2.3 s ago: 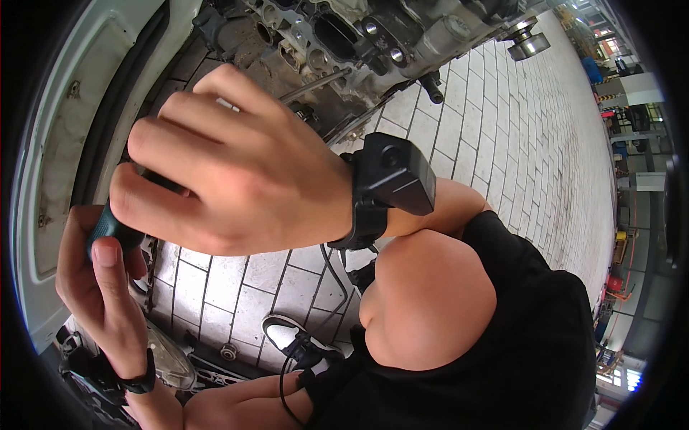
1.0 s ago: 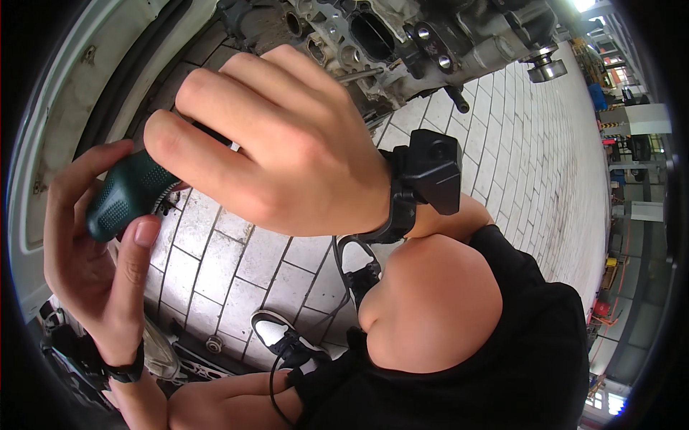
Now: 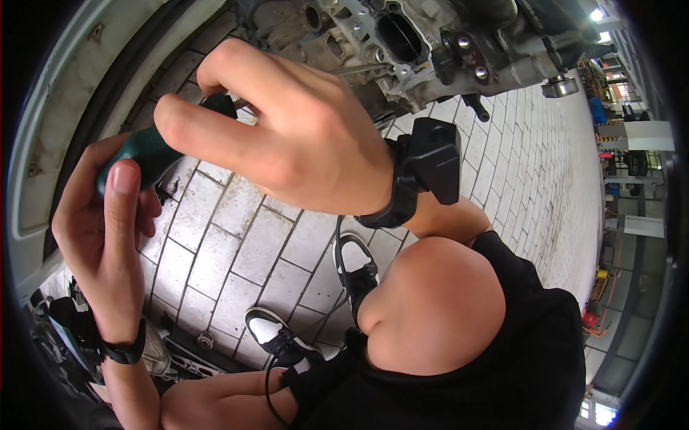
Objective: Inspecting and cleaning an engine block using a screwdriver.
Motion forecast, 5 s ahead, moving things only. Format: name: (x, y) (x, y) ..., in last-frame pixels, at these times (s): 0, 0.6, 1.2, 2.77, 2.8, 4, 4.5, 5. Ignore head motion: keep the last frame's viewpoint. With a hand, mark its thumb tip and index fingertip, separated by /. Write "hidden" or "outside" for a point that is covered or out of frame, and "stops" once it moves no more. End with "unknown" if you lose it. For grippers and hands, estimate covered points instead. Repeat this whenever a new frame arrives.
green-handled screwdriver: (153, 150) (167, 169) (168, 132) (171, 147) (172, 143) (214, 169) (156, 183) (175, 146)
left hand: (123, 160)/(136, 145) (146, 157)/(158, 165) (164, 152)/(149, 102) (183, 152)/(170, 126) (182, 148)/(171, 130) (197, 166)/(188, 148) (168, 194)/(155, 172) (187, 161)/(173, 127)
right hand: (213, 131)/(193, 121) (208, 141)/(210, 137) (226, 122)/(204, 96) (225, 148)/(226, 125) (226, 146)/(229, 123) (248, 138)/(215, 130) (222, 170)/(187, 162) (238, 123)/(196, 115)

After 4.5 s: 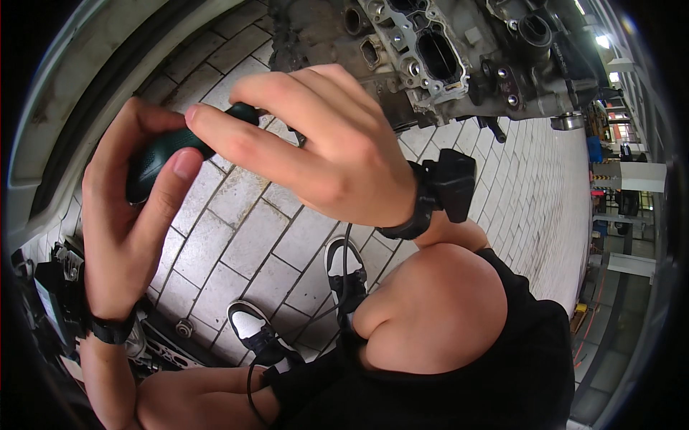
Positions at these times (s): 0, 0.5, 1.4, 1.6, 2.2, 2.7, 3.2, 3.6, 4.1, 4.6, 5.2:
green-handled screwdriver: (181, 144) (207, 112) (227, 86) (230, 72) (232, 65) (228, 83) (251, 80) (212, 82) (197, 92) (226, 93) (177, 97)
left hand: (193, 158)/(180, 134) (219, 129)/(207, 93) (231, 99)/(216, 80) (221, 75)/(221, 74) (205, 49)/(217, 74) (206, 55)/(214, 103) (237, 106)/(233, 81) (230, 117)/(227, 72) (215, 101)/(209, 107) (213, 92)/(213, 107) (184, 104)/(181, 93)
right hand: (253, 145)/(222, 128) (273, 103)/(237, 86) (276, 88)/(254, 69) (270, 77)/(252, 59) (280, 64)/(266, 48) (271, 113)/(244, 55) (210, 341)/(166, 289) (220, 108)/(190, 56) (216, 95)/(214, 60) (245, 89)/(234, 62) (226, 96)/(186, 66)

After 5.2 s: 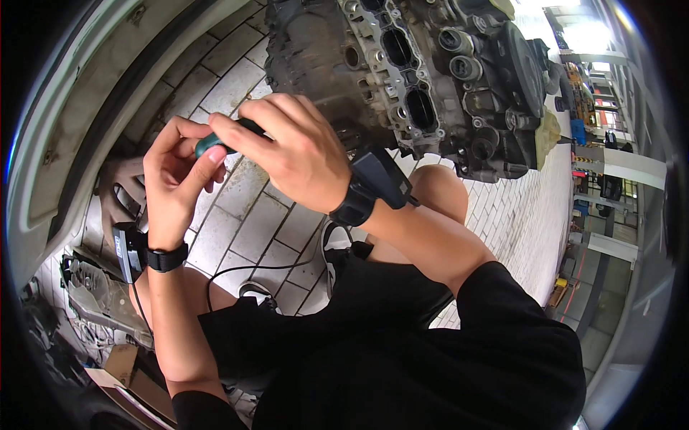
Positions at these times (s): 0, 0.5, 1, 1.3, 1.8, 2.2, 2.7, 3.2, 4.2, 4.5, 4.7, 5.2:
green-handled screwdriver: (215, 143) (215, 144) (222, 139) (220, 143) (247, 146) (246, 140) (242, 144) (241, 143) (239, 147) (243, 138) (245, 142) (230, 137)
left hand: (222, 149)/(214, 135) (216, 148)/(209, 137) (225, 143)/(218, 136) (224, 147)/(217, 137) (239, 149)/(233, 158) (238, 150)/(229, 140) (239, 155)/(227, 145) (235, 159)/(223, 142) (234, 155)/(228, 152) (248, 155)/(234, 132) (246, 154)/(233, 147) (228, 148)/(217, 141)
right hand: (257, 142)/(223, 120) (254, 143)/(216, 125) (266, 139)/(224, 121) (259, 143)/(225, 125) (261, 136)/(252, 125) (268, 134)/(263, 119) (263, 139)/(259, 122) (265, 146)/(260, 127) (263, 146)/(260, 129) (266, 146)/(257, 122) (268, 146)/(255, 115) (256, 143)/(249, 114)

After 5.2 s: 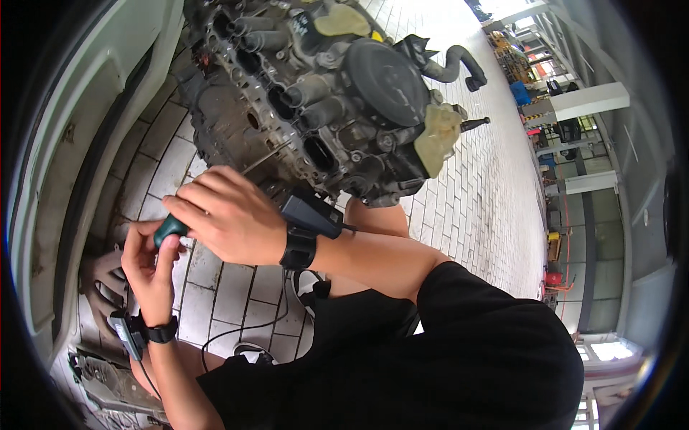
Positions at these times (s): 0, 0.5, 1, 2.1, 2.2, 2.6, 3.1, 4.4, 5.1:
green-handled screwdriver: (172, 227) (177, 224) (181, 226) (184, 223) (190, 224) (181, 219) stops
left hand: (174, 235)/(165, 230) (174, 232)/(168, 226) (176, 229)/(173, 227) (184, 230)/(181, 232) (185, 230)/(183, 234) (182, 230)/(174, 221) stops
right hand: (193, 227)/(179, 206) (197, 223)/(190, 208) (198, 227)/(192, 209) (202, 228)/(191, 207) (204, 225)/(191, 206) (202, 222)/(189, 201) (203, 227)/(190, 207) (208, 215)/(196, 202) (207, 221)/(196, 204)

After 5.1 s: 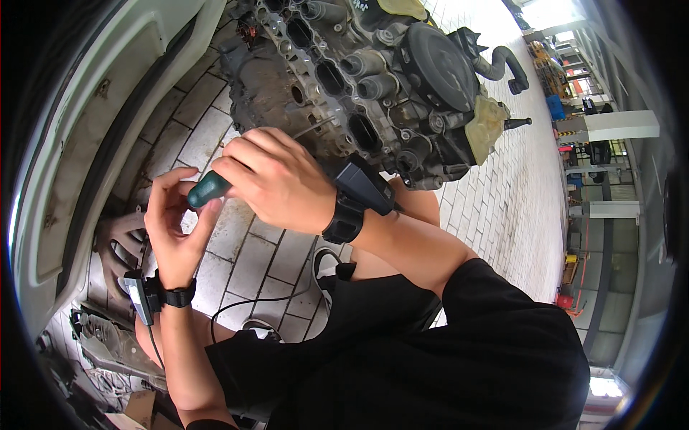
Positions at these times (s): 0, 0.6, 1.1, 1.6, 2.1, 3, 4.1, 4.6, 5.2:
green-handled screwdriver: (211, 187) (215, 188) (223, 185) (233, 182) (184, 186) (203, 158) (194, 160) stops
left hand: (213, 195)/(201, 188) (223, 199)/(205, 176) (224, 199)/(214, 188) (221, 193)/(216, 191) (162, 201)/(167, 201) (193, 180)/(184, 157) (194, 170)/(181, 161) (190, 170)/(178, 154) (189, 172)/(177, 155)
right hand: (234, 190)/(225, 171) (236, 192)/(222, 169) (246, 190)/(228, 171) (246, 184)/(231, 167) (250, 162)/(202, 154) (258, 136)/(225, 127) (208, 173)/(185, 145) (212, 168)/(193, 145) (211, 171)/(194, 146)

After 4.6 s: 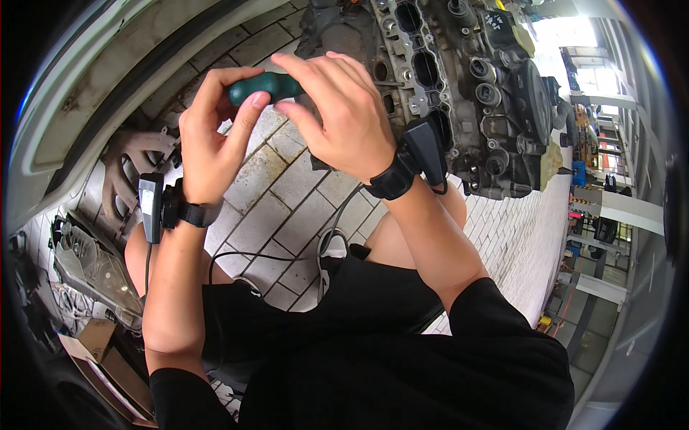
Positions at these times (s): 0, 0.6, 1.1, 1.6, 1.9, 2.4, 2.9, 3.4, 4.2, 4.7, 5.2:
left hand: (265, 96)/(255, 77) (264, 98)/(255, 77) (264, 107)/(250, 91) (259, 99)/(251, 71) (261, 98)/(252, 70) (257, 95)/(247, 67) (264, 95)/(254, 62) (267, 98)/(256, 63) stops
right hand: (288, 104)/(283, 72) (287, 106)/(285, 73) (291, 105)/(291, 75) (295, 100)/(294, 69) (298, 97)/(296, 69) (292, 98)/(291, 66) stops

